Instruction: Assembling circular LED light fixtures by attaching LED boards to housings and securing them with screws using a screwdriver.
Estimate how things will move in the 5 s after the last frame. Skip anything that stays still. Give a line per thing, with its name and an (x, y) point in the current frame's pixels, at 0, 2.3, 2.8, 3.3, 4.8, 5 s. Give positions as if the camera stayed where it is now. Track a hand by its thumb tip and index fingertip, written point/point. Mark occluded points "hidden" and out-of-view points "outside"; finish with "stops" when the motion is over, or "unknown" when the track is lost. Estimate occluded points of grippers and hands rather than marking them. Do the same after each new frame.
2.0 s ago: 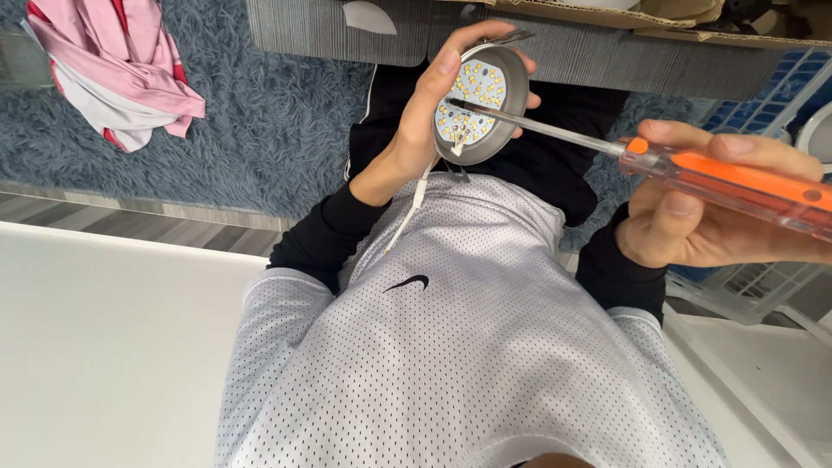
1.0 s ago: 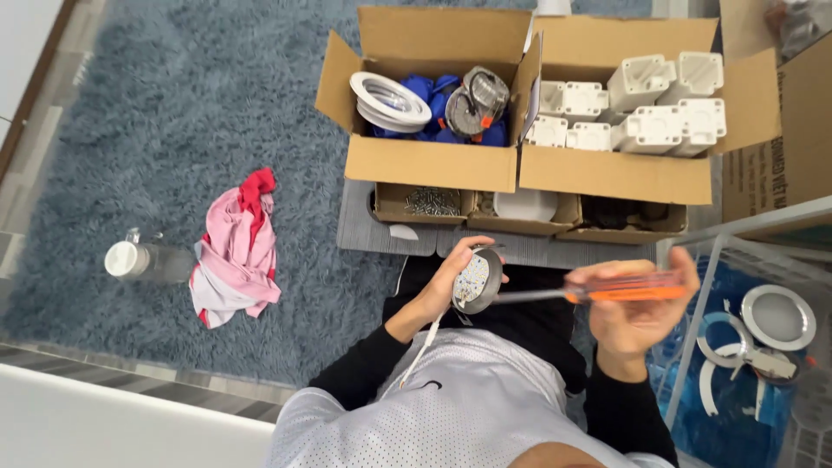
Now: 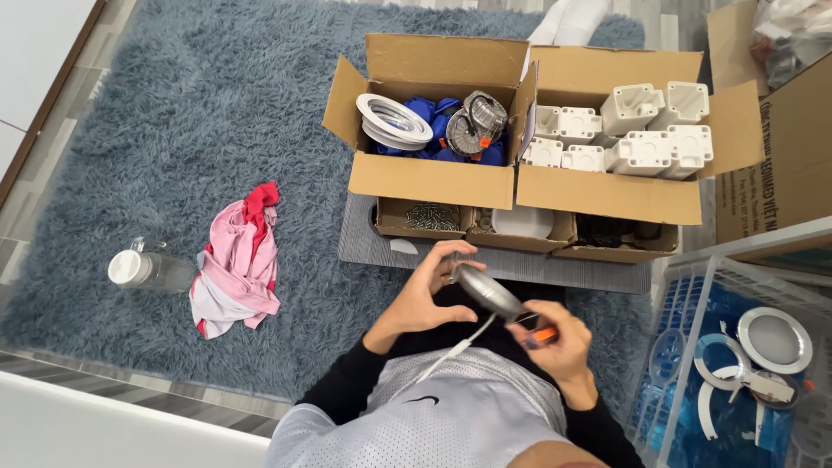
orange-handled screwdriver: (541, 335) (499, 346) (493, 332) (516, 312) stops
gray LED housing with long white cable: (489, 291) (472, 167) (459, 132) stops
white plastic trim ring: (774, 339) (774, 339) (774, 339) hidden (826, 370) (739, 356)
frosted diffuser disc: (774, 339) (774, 339) hidden hidden outside (737, 357)
left hand: (476, 320)/(469, 254) (161, 219)/(158, 212) (294, 209)/(300, 209) (485, 346)/(498, 327) (496, 363)/(499, 358) (519, 348)/(525, 334)
right hand: (509, 324)/(528, 302) (484, 352)/(485, 328) (495, 341)/(495, 332) unknown

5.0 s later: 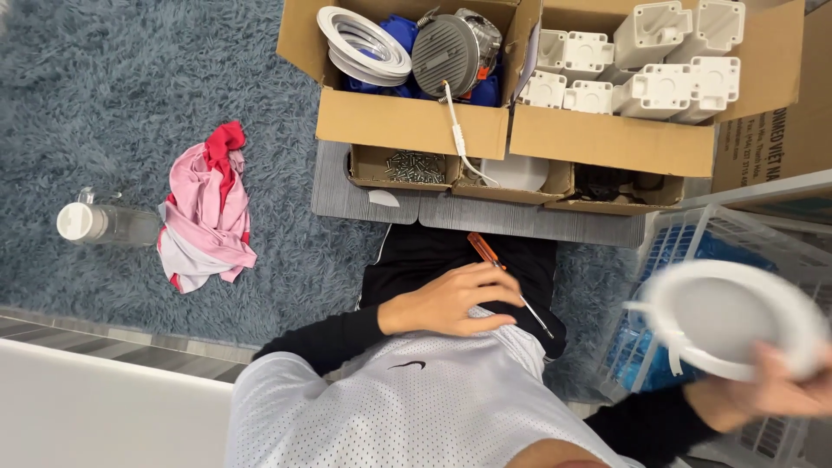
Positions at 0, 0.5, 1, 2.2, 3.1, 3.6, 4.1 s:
gray LED housing with short connector: hidden (512, 254) hidden (542, 272) (539, 280) (473, 310) (479, 301)
white plastic trim ring: (731, 321) (494, 270) (506, 275) (514, 277) (451, 242) (439, 248) (471, 251)
frosted diffuser disc: (725, 319) (489, 272) (501, 275) (509, 276) (452, 242) (441, 248) (482, 269)
left hand: (509, 320)/(517, 306) (515, 314)/(489, 241) (501, 324)/(521, 258) (520, 341)/(528, 258) (393, 230)/(463, 201) (409, 248)/(430, 234) (460, 274)/(461, 276)
right hand: (764, 340)/(808, 340) (510, 292)/(513, 267) (530, 276)/(513, 241) (535, 309)/(531, 245) (534, 319)/(543, 256) (464, 328)/(465, 293) (512, 283)/(512, 247)

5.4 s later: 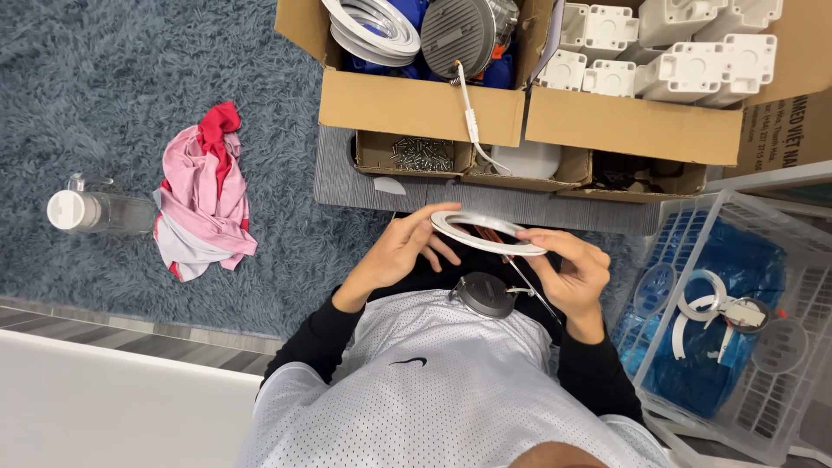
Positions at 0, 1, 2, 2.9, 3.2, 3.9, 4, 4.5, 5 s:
orange-handled screwdriver: (510, 259) (510, 259) (510, 259) (502, 248) (496, 242) (527, 242) (539, 243) (599, 267) (566, 243)
gray LED housing with short connector: (485, 295) (485, 295) (485, 295) (485, 295) (485, 295) (499, 311) (498, 309) (459, 252) (464, 234)
white plastic trim ring: (487, 233) (496, 226) (490, 228) (376, 34) hidden hidden hidden hidden hidden
left hand: (425, 221)/(457, 207) (454, 246)/(459, 220) (446, 233)/(448, 218) (347, 8)/(332, 21) unknown
right hand: (521, 248)/(532, 241) (526, 256)/(536, 233) (509, 263)/(522, 237) (495, 264)/(502, 244) (491, 262)/(497, 245) (538, 287)/(544, 268) (552, 289)/(559, 279) (652, 298)/(678, 283) (617, 273)/(699, 297)

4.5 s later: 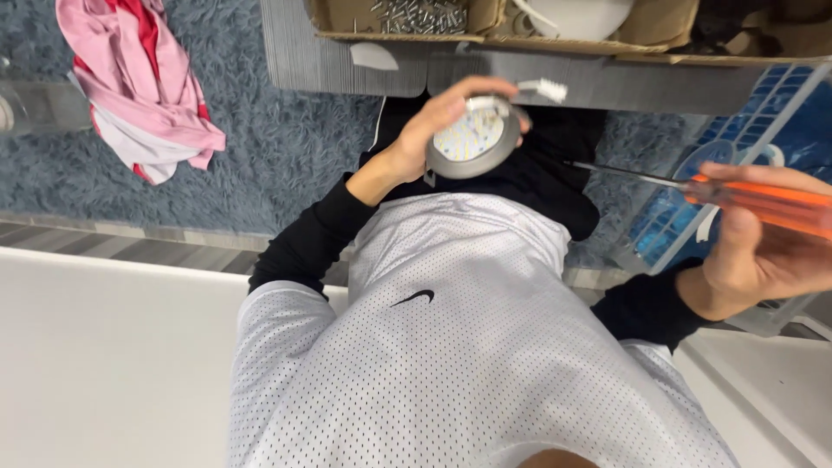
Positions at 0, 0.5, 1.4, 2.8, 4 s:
orange-handled screwdriver: (734, 194) (681, 150) (647, 128) (643, 149) (618, 152)
gray LED housing with short connector: (472, 135) (478, 104) stops
left hand: (463, 109)/(516, 91) (443, 64)/(500, 49) (458, 70)/(500, 46) (451, 66)/(504, 47) (448, 66)/(499, 50)
right hand: (739, 201)/(795, 184) (694, 161)/outside (618, 143)/(796, 134) (623, 172)/(785, 159) (612, 176)/(755, 179)

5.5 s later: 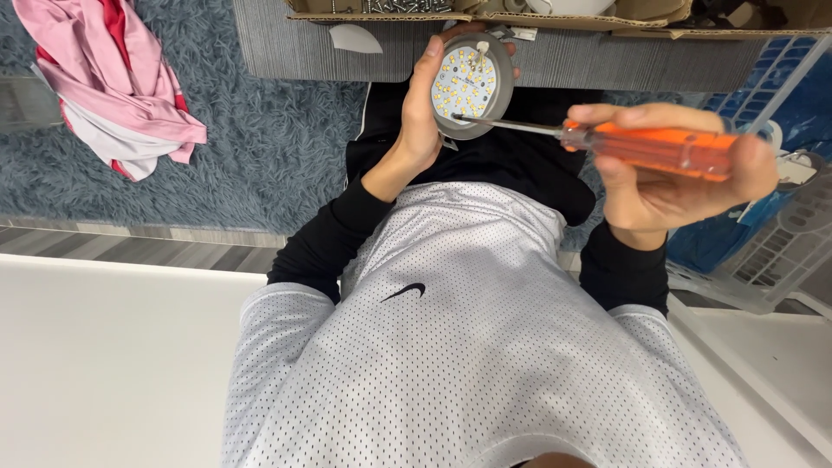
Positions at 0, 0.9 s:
orange-handled screwdriver: (611, 140) (618, 106)
right hand: (605, 156)/(755, 159) (627, 115)/(771, 127)

